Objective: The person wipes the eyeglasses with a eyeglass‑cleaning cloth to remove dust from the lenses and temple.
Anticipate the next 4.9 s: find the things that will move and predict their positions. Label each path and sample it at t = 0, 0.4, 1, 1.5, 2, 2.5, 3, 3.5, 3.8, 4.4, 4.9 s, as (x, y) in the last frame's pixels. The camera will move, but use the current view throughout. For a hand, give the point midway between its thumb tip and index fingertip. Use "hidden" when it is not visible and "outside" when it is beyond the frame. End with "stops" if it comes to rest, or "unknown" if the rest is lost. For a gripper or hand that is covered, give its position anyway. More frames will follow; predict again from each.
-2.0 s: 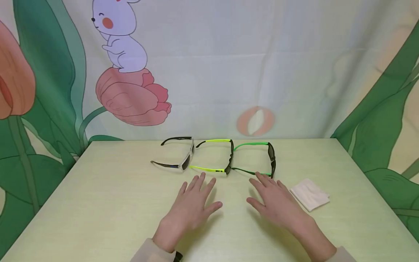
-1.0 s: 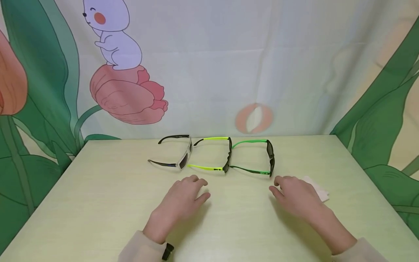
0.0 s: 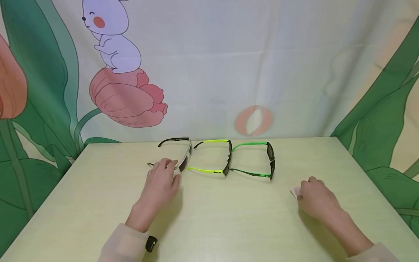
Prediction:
clear-framed sunglasses with black temples: (188, 154) (188, 154) (188, 154) (188, 154) (188, 154) (187, 157) (188, 157) (197, 154) (204, 153) (220, 156) (231, 157)
pale pink cleaning cloth: (300, 193) (297, 193) (295, 196) (292, 195) (286, 190) (280, 189) (273, 189) (267, 185) (262, 184) (251, 177) (240, 176)
left hand: (177, 164) (173, 164) (173, 164) (175, 163) (175, 165) (178, 168) (180, 166) (188, 164) (194, 165) (206, 169) (215, 172)
right hand: (287, 188) (282, 192) (285, 192) (280, 188) (274, 183) (269, 182) (261, 181) (256, 177) (252, 177) (243, 171) (233, 170)

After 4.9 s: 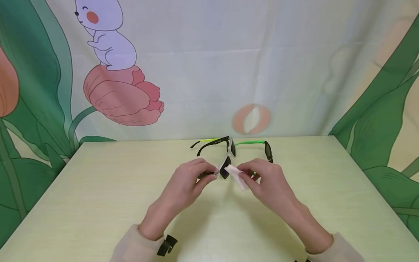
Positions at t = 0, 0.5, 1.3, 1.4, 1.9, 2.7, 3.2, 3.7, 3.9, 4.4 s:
clear-framed sunglasses with black temples: (228, 156) (237, 158) (237, 163) (237, 163) (236, 163) (235, 167) stops
pale pink cleaning cloth: (236, 176) (230, 182) (239, 174) (238, 175) (231, 186) (236, 182) (232, 184) (233, 183) (235, 182) (241, 179)
left hand: (212, 171) (218, 174) (217, 177) (217, 177) (216, 177) (215, 180) stops
right hand: (231, 169) (223, 174) (232, 167) (230, 168) (224, 178) (228, 175) (224, 179) (225, 178) (227, 176) (232, 171)

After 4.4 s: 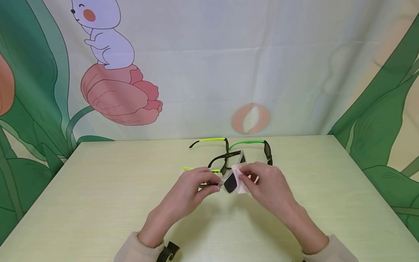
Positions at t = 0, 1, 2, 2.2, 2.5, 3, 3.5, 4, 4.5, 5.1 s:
clear-framed sunglasses with black temples: (236, 167) (236, 167) (238, 167) (238, 166) (238, 166) (239, 168) (244, 170) stops
pale pink cleaning cloth: (240, 179) (231, 187) (240, 180) (238, 182) (235, 185) (252, 172) (253, 170) (258, 169) (253, 173) (254, 171)
right hand: (231, 171) (224, 181) (232, 173) (230, 175) (226, 179) (242, 164) (244, 161) (248, 159) (243, 163) (244, 161)

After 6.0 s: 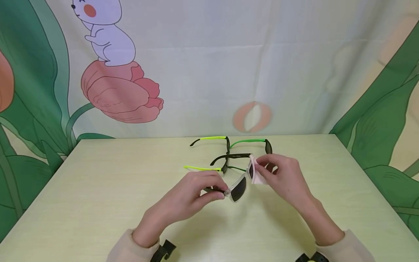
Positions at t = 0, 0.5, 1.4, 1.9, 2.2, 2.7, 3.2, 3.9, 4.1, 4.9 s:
clear-framed sunglasses with black temples: (246, 175) (244, 175) (247, 183) (247, 190) (247, 194) (248, 194) (246, 194) (244, 191) (244, 188) (241, 181)
left hand: (220, 189) (219, 188) (217, 194) (217, 198) (217, 200) (218, 198) (216, 197) (214, 191) (216, 189) (209, 175)
right hand: (246, 162) (242, 166) (251, 160) (252, 156) (250, 156) (245, 161) (244, 163) (250, 161) (252, 160) (254, 157)

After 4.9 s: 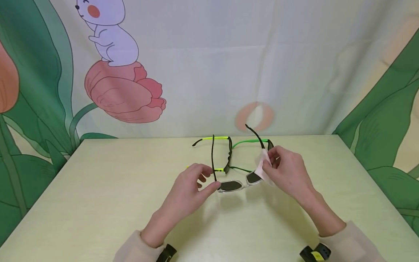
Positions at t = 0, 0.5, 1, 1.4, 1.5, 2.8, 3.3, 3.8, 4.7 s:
clear-framed sunglasses with black temples: (244, 182) (239, 175) (238, 171) (237, 169) (236, 169) (244, 175) (248, 177) (249, 178) (250, 181)
pale pink cleaning cloth: (263, 166) (260, 163) (260, 163) (261, 162) (262, 162) (232, 187) (233, 183) (234, 188) (236, 185)
left hand: (211, 175) (210, 173) (209, 170) (208, 169) (208, 169) (216, 172) (220, 176) stops
right hand: (256, 157) (254, 155) (252, 153) (253, 152) (255, 152) (223, 175) (225, 173) (224, 177) (228, 174)

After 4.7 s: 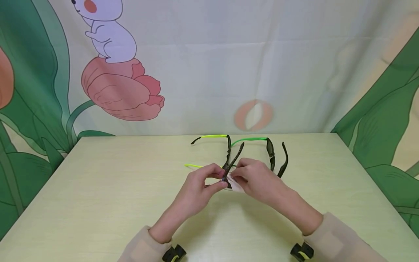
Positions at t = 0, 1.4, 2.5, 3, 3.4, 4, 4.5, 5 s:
clear-framed sunglasses with black temples: (249, 179) (248, 179) (248, 178) (246, 177) (238, 173) stops
pale pink cleaning cloth: (234, 183) (235, 182) (233, 185) (236, 182) (247, 177) (247, 182) (253, 184) (252, 184)
right hand: (226, 173) (227, 174) (222, 175) (228, 170) (239, 162) (236, 169) (246, 171) (243, 170)

